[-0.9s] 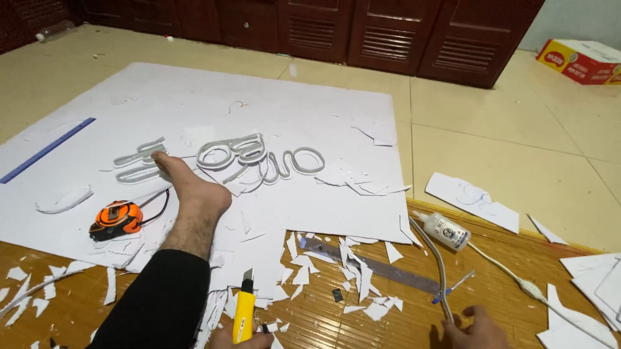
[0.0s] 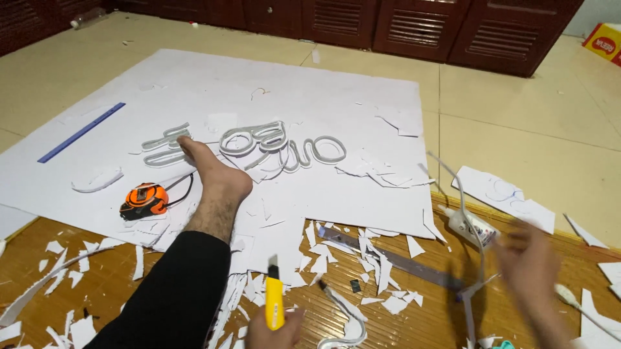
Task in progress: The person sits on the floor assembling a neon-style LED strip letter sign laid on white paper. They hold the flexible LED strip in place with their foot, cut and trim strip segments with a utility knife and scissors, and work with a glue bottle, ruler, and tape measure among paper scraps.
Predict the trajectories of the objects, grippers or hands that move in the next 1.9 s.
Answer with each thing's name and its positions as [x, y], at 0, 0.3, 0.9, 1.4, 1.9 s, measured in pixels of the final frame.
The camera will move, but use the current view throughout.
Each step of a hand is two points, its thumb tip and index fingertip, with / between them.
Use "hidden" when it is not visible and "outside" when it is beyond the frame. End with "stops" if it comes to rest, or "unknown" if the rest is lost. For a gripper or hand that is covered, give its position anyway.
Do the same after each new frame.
yellow utility knife: [275, 299] [291, 328] [299, 336] [317, 344] outside
curved LED strip letter on white backing: [351, 325] [351, 325] [355, 331] [356, 325] [364, 334]
right hand: [488, 246]/[503, 232] [379, 338]/[385, 317] [367, 324]/[369, 325] outside/[357, 333] outside/[359, 339]

